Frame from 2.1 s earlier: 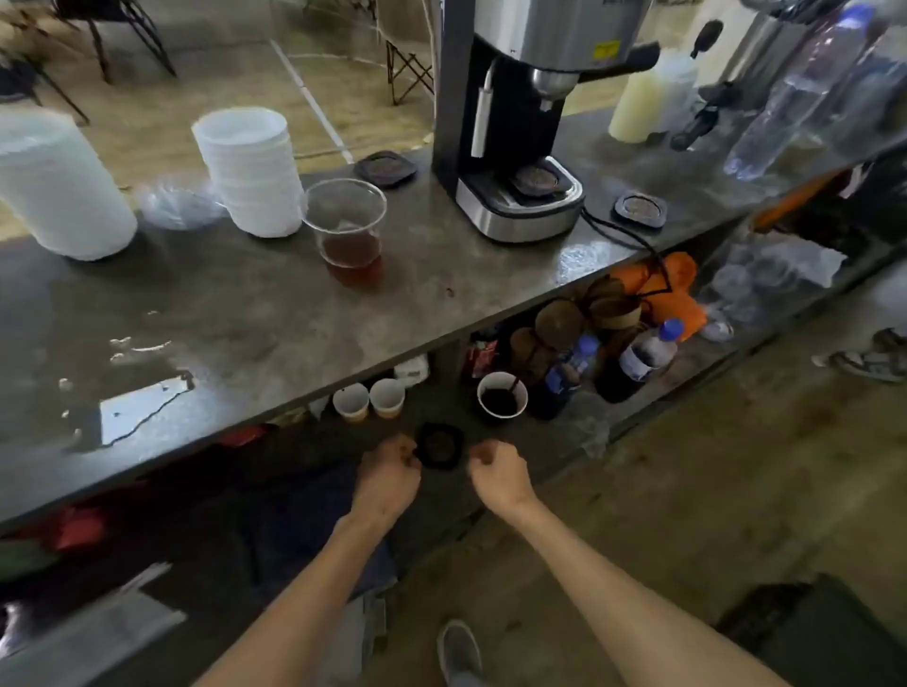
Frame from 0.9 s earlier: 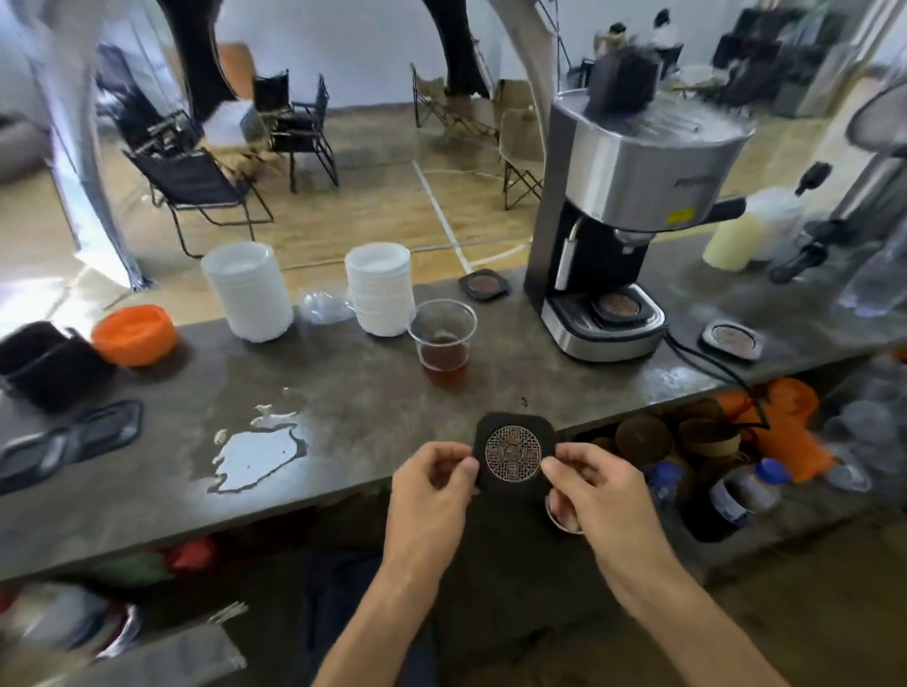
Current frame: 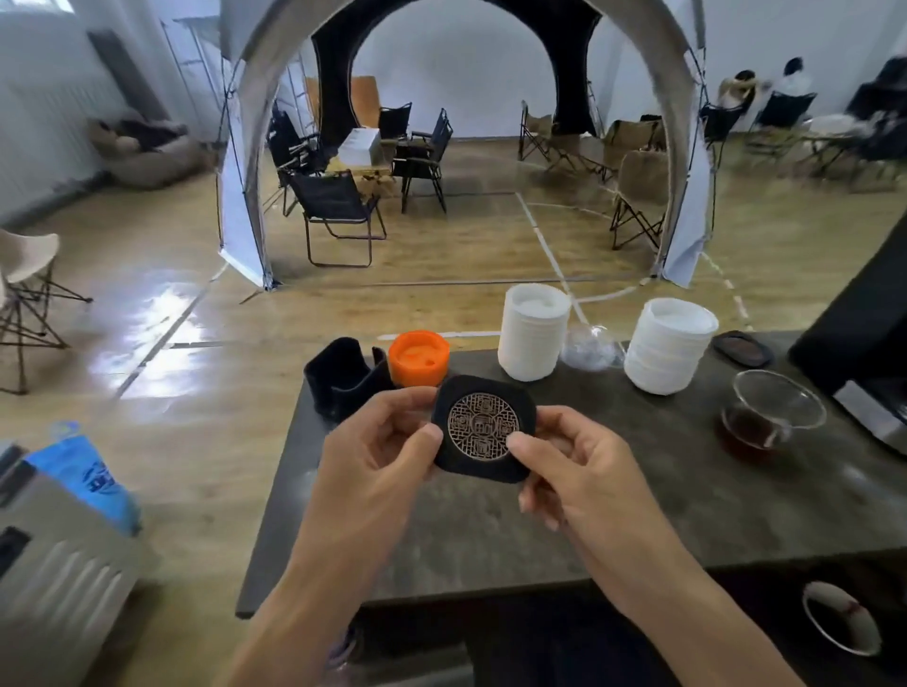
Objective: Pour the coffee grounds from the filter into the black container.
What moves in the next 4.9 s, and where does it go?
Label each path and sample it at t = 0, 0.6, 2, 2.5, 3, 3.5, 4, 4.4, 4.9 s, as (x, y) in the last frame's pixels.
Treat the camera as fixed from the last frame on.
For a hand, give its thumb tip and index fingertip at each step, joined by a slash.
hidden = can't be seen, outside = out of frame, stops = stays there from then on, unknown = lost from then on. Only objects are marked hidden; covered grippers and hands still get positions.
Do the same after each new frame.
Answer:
black square coaster with copper pattern: (482, 428) (367, 346) (338, 353) (335, 373) (333, 364) (330, 345) (330, 377) (333, 386) (334, 393)
left hand: (434, 430)/(448, 403) (323, 375)/(316, 368) (313, 354)/(305, 355) (308, 371)/(297, 364) (310, 360)/(294, 348) (299, 341)/(306, 345) (299, 369)/(290, 361) (299, 375)/(297, 391) (298, 374)/(298, 390)
right hand: (508, 438)/(503, 424) (393, 337)/(386, 341) (362, 348)/(359, 344) (348, 372)/(357, 373) (353, 358)/(349, 359) (356, 324)/(347, 315) (353, 368)/(353, 384) (344, 376)/(350, 383) (356, 375)/(348, 388)

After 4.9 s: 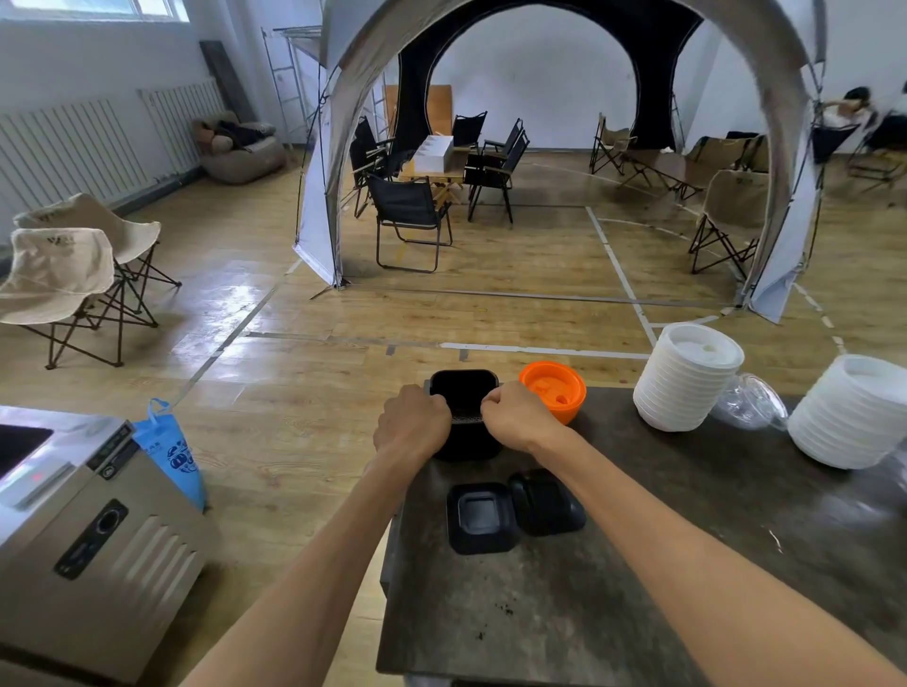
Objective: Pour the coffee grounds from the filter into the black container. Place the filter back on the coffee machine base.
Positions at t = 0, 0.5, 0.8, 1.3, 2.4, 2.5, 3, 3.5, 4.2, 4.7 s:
black square coaster with copper pattern: hidden hidden outside outside outside outside outside (598, 365) (464, 392) (463, 416)
left hand: (431, 398)/(424, 413) (516, 408)/(513, 391) (741, 459)/(736, 433) outside outside outside outside (575, 353)/(561, 340) (435, 398)/(442, 388) (447, 409)/(440, 397)
right hand: (492, 406)/(490, 423) (551, 404)/(540, 397) (792, 480)/(782, 459) outside outside outside outside (639, 363)/(639, 339) (489, 383)/(481, 395) (474, 406)/(472, 420)

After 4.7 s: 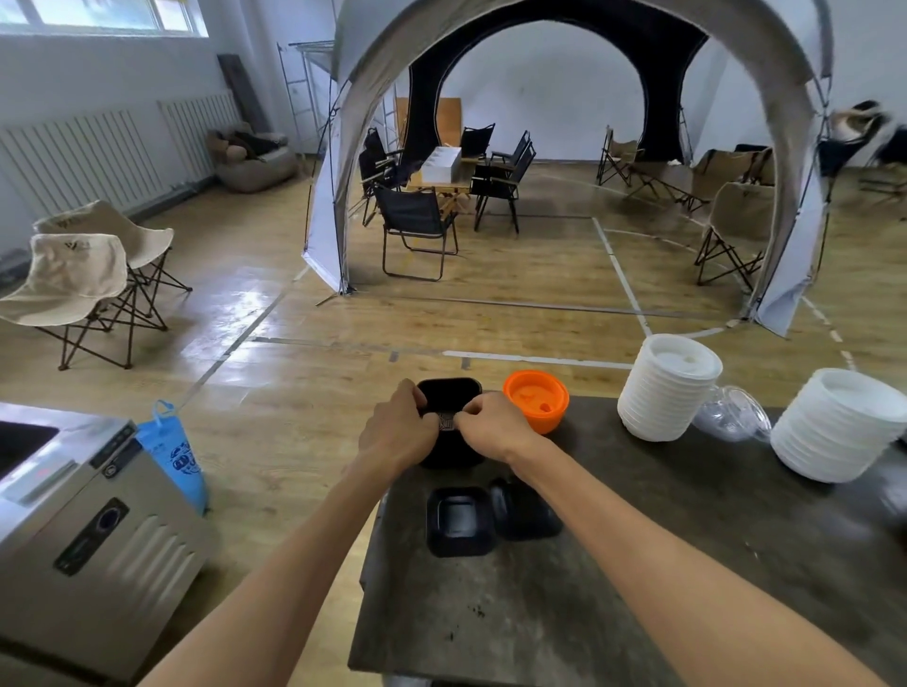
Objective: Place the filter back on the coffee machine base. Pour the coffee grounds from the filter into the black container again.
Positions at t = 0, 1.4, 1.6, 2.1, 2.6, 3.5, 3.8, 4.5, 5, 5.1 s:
black square coaster with copper pattern: hidden outside outside outside outside (450, 391) (449, 398) (445, 424) (445, 420) (444, 411)
left hand: (431, 415)/(425, 403) outside outside outside outside (421, 394)/(425, 405) (415, 407)/(417, 421) (419, 417)/(405, 426) (410, 413)/(419, 432) (411, 404)/(421, 424)
right hand: (457, 413)/(456, 427) outside outside outside outside (486, 399)/(474, 402) (485, 398)/(474, 403) (466, 423)/(475, 428) (470, 406)/(464, 416) (467, 401)/(461, 407)

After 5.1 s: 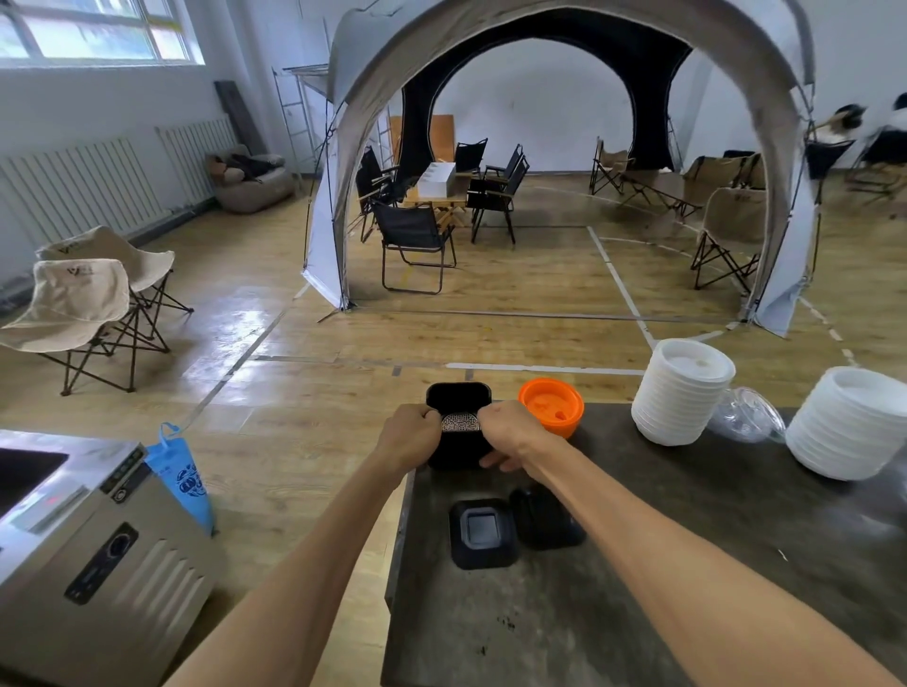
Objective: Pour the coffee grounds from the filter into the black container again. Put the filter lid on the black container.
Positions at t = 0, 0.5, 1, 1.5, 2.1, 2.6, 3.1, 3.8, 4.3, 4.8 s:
black square coaster with copper pattern: (461, 422) (480, 415) hidden hidden hidden hidden hidden hidden hidden hidden
black square coaster with copper pattern: outside outside outside outside outside outside outside outside outside (576, 520)
left hand: (428, 416)/(438, 435) (468, 412)/(460, 397) outside outside outside outside outside outside outside (529, 529)/(550, 526)
right hand: (483, 411)/(476, 417) (509, 406)/(500, 397) outside outside outside outside outside outside outside (636, 524)/(613, 483)

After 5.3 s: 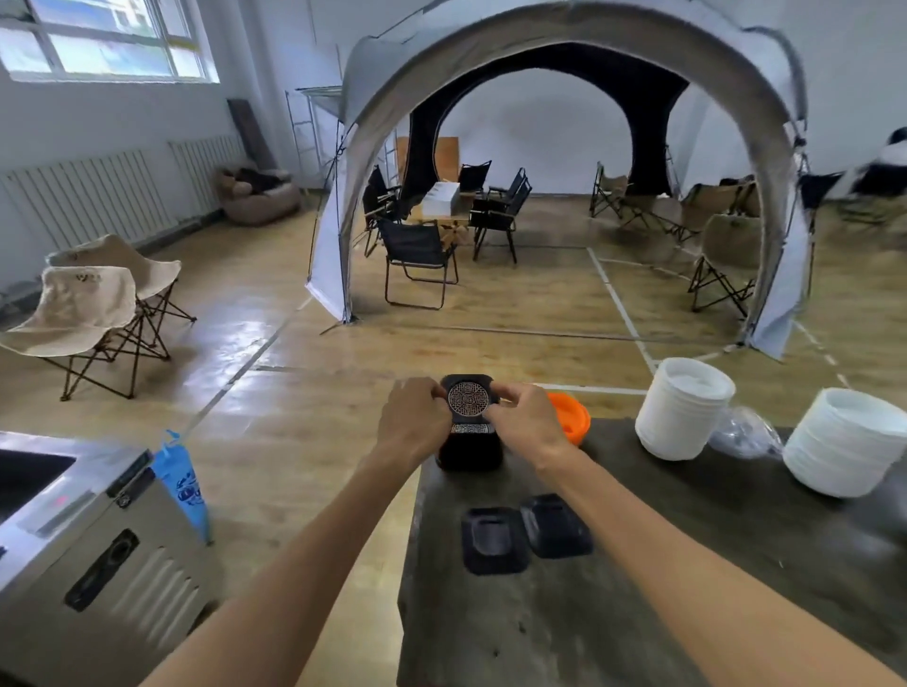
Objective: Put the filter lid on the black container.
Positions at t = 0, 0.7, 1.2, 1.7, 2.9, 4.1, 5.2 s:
black square coaster with copper pattern: (469, 399) (467, 419) (466, 425) (465, 429) (465, 429) (465, 429) hidden
black square coaster with copper pattern: (495, 540) (495, 540) (495, 540) (493, 539) (495, 514) (489, 462) (469, 426)
left hand: (434, 401)/(448, 399) (445, 414)/(447, 415) (446, 417)/(452, 417) (484, 521)/(483, 490) (454, 527)/(469, 507) (467, 468)/(462, 464) (441, 414)/(438, 442)
right hand: (486, 413)/(488, 392) (491, 409)/(479, 417) (492, 420)/(488, 427) (511, 513)/(501, 485) (516, 513)/(499, 503) (517, 468)/(518, 461) (497, 415)/(494, 416)

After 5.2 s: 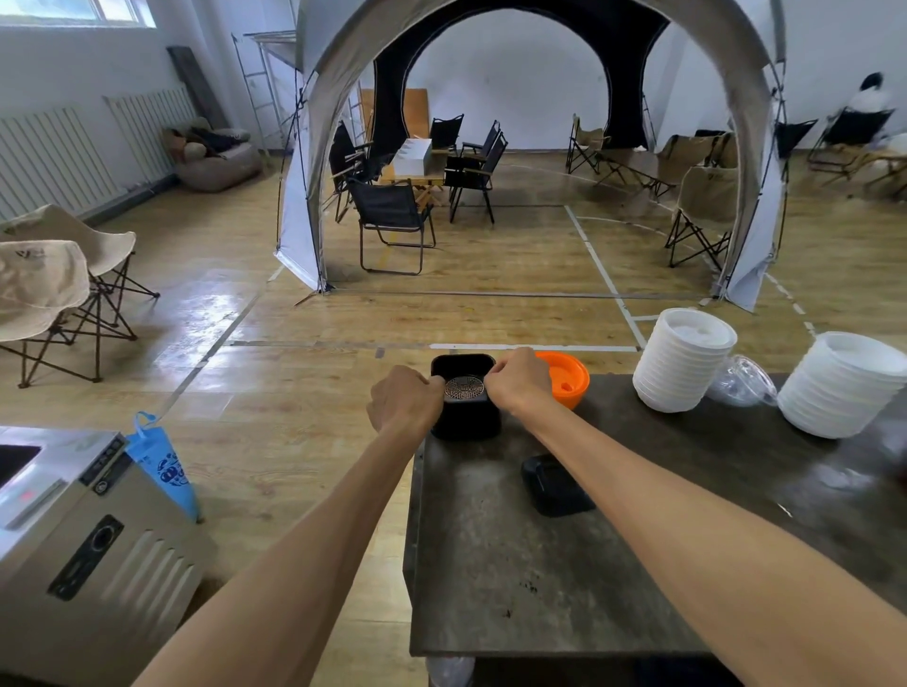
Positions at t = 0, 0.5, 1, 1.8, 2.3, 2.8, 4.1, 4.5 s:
black square coaster with copper pattern: (557, 484) (557, 484) (570, 480) (568, 433) (519, 398) (467, 373) (470, 387) (470, 387)
left hand: (435, 379)/(433, 408) (513, 442)/(520, 453) (529, 470)/(531, 461) (520, 439)/(520, 422) (480, 400)/(481, 405) (436, 371)/(437, 396) (831, 651)/(848, 649) outside
right hand: (493, 377)/(490, 378) (589, 429)/(580, 446) (586, 470)/(584, 465) (592, 441)/(605, 420) (536, 409)/(532, 403) (491, 363)/(497, 378) (872, 594)/(882, 627) outside

